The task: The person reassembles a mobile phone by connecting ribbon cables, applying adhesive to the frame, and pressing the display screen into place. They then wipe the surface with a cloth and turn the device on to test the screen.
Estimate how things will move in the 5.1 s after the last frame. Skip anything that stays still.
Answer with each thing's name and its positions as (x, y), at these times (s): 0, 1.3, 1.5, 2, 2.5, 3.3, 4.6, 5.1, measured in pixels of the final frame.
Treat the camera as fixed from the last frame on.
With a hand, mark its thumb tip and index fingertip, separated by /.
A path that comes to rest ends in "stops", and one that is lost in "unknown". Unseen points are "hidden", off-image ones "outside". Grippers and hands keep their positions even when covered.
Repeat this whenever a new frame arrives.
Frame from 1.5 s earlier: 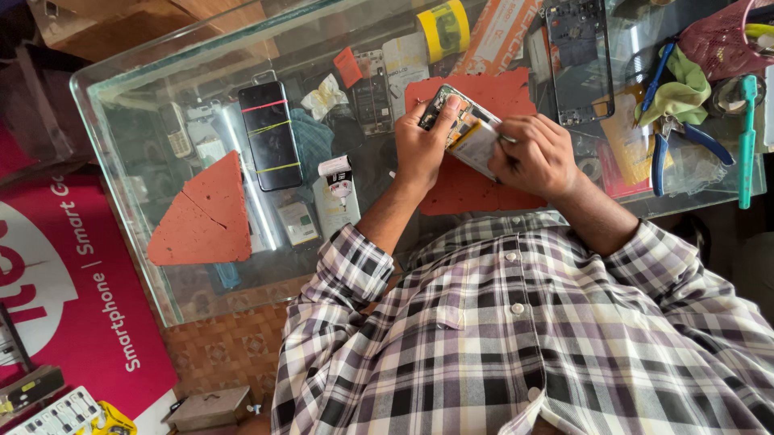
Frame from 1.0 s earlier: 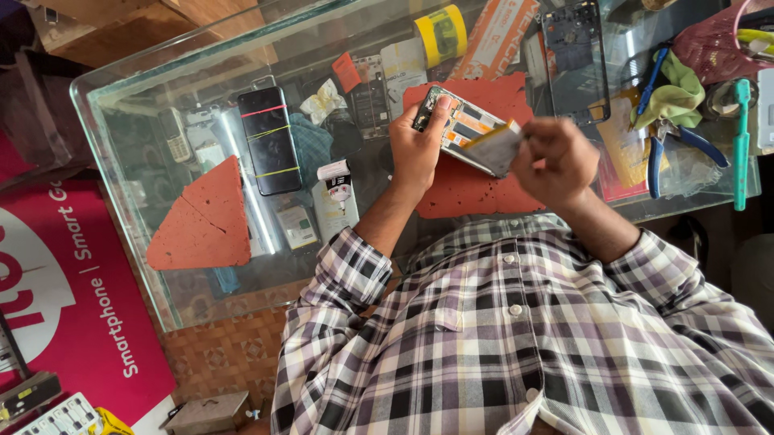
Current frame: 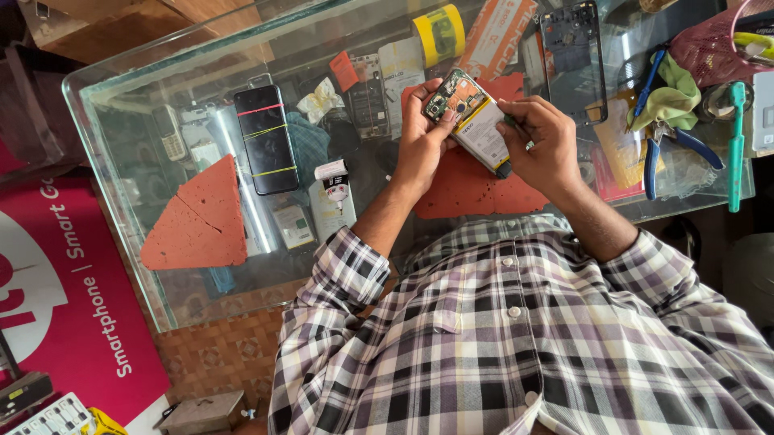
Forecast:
black OPPO smartphone: (472, 122) (479, 126) (485, 128) stops
silver phone battery with yellow edges: (483, 134) (489, 141) (498, 144) stops
left hand: (451, 111)/(441, 84) (465, 124)/(445, 88) (474, 130)/(454, 89) (479, 131)/(460, 89) stops
right hand: (502, 124)/(500, 107) (502, 126)/(510, 105) (503, 109)/(505, 103) stops

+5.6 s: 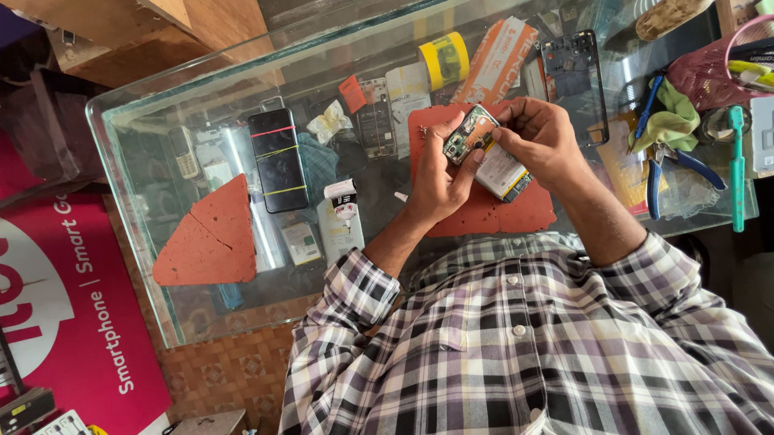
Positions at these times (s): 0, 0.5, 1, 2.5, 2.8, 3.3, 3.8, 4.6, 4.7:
black OPPO smartphone: (487, 152) (485, 154) (485, 154) (463, 184) stops
left hand: (478, 155)/(462, 120) (477, 155)/(461, 126) (476, 155)/(461, 126) (462, 152)/(458, 155) (462, 152)/(454, 155) stops
right hand: (495, 132)/(500, 123) (493, 134)/(498, 125) (494, 133)/(498, 124) (487, 175)/(482, 177) (486, 177)/(483, 180) stops

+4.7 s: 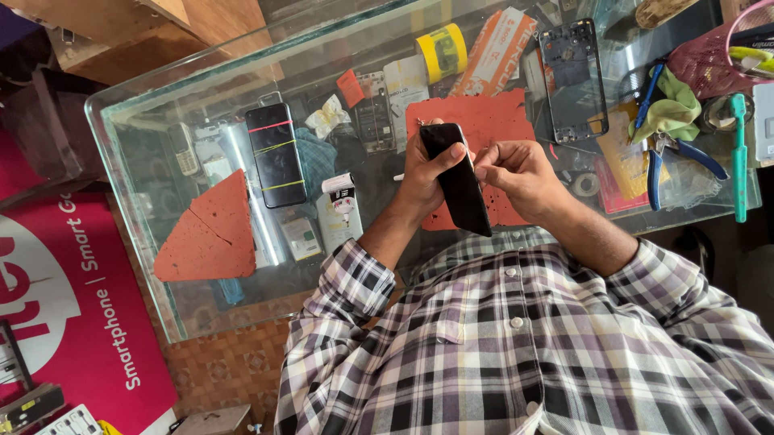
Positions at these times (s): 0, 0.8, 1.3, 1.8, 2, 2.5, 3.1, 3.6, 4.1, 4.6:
black OPPO smartphone: (457, 179) (456, 179) (457, 180) (459, 184) (457, 183) (457, 184) (458, 184) (471, 148) (493, 135) (492, 136)
left hand: (459, 146)/(447, 148) (457, 147)/(449, 147) (459, 148)/(450, 151) (460, 156)/(442, 155) (458, 156)/(442, 155) (459, 156)/(444, 155) (460, 154)/(443, 155) (437, 132)/(442, 105) (449, 180)/(456, 200) (457, 198)/(458, 219)
right hand: (480, 172)/(482, 176) (479, 171)/(481, 175) (481, 172)/(482, 177) (477, 179)/(480, 184) (479, 179)/(480, 184) (478, 180)/(480, 184) (479, 179)/(482, 183) (484, 166)/(497, 141) (506, 155)/(521, 131) (505, 153)/(521, 129)

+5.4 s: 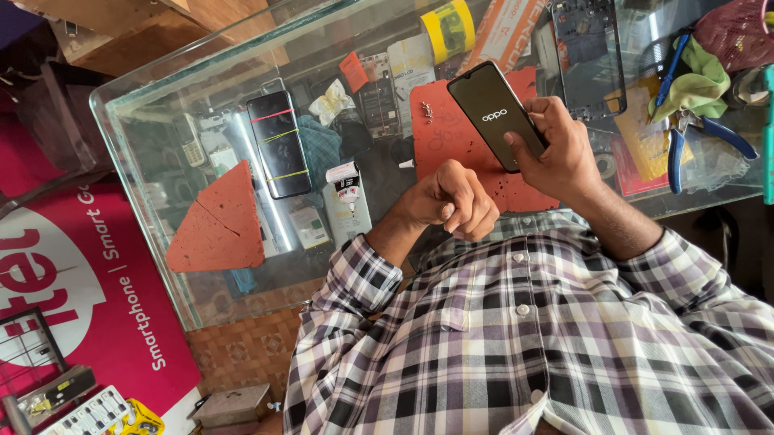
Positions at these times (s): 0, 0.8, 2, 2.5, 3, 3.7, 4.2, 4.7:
black OPPO smartphone: (497, 117) (497, 117) (497, 117) (504, 109) (506, 102) (499, 104) (498, 104) (497, 98)
left hand: (444, 213)/(444, 231) (443, 189)/(441, 207) (466, 138)/(469, 150) (420, 147)/(426, 135) (412, 111)/(450, 92) (480, 114)/(477, 133) (479, 112)/(482, 129) (478, 104)/(484, 117)
right hand: (512, 135)/(527, 110) (511, 136)/(526, 110) (511, 135)/(525, 110) (516, 127)/(526, 104) (516, 119)/(524, 97) (508, 120)/(517, 95) (509, 116)/(516, 95) (505, 113)/(497, 93)

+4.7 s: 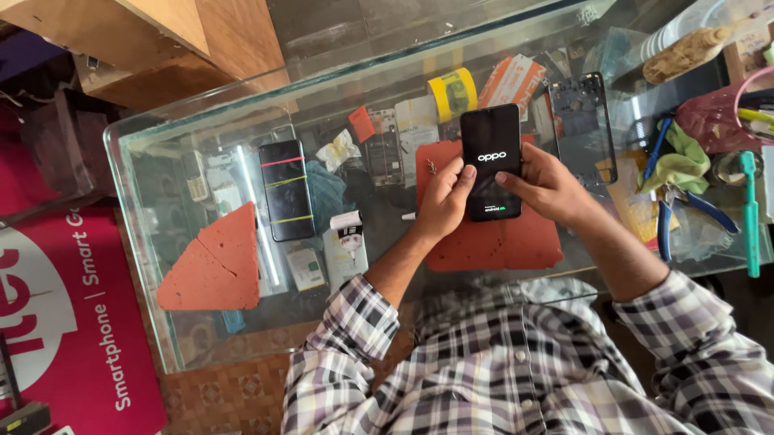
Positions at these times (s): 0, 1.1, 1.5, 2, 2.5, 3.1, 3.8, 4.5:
black OPPO smartphone: (491, 162) (468, 96) stops
left hand: (474, 166)/(479, 177) (442, 112)/(443, 89) (438, 112)/(438, 87) (439, 109)/(441, 87) (439, 108)/(440, 86) (439, 111)/(441, 89) (439, 112)/(439, 89) (434, 112)/(446, 98)
right hand: (498, 176)/(492, 157) (468, 108)/(475, 101) (465, 104)/(470, 95) (460, 103)/(466, 93) (461, 104)/(467, 95) (460, 106)/(467, 96) (460, 104)/(467, 95) (487, 94)/(472, 90)

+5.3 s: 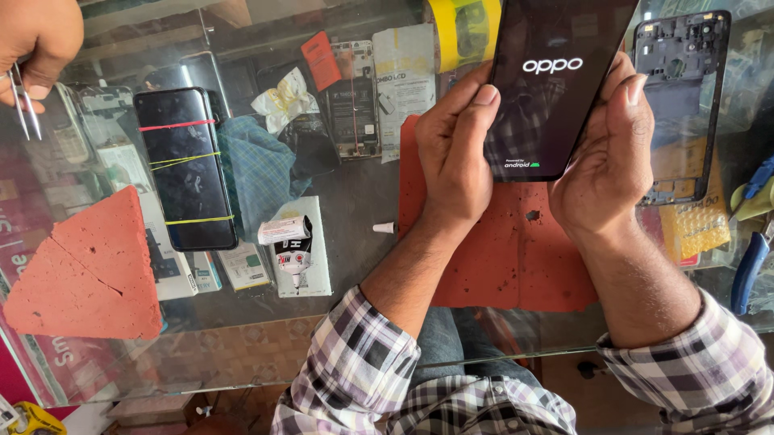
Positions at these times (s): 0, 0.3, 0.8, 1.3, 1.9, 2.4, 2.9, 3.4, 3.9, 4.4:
left hand: (488, 98)/(508, 69) (491, 93)/(508, 64) (482, 103)/(502, 70) (484, 121)/(504, 67) (484, 120)/(502, 68) (483, 116)/(501, 65) (481, 114)/(502, 70) (480, 106)/(498, 70) (485, 105)/(503, 70) (487, 103)/(506, 68)
right hand: (646, 87)/(572, 70) (642, 87)/(573, 63) (637, 81)/(574, 54) (629, 83)/(574, 66) (625, 83)/(571, 65) (621, 79)/(569, 62) (612, 79)/(564, 68) (609, 86)/(562, 68) (555, 96)/(557, 75) (543, 100)/(558, 70)

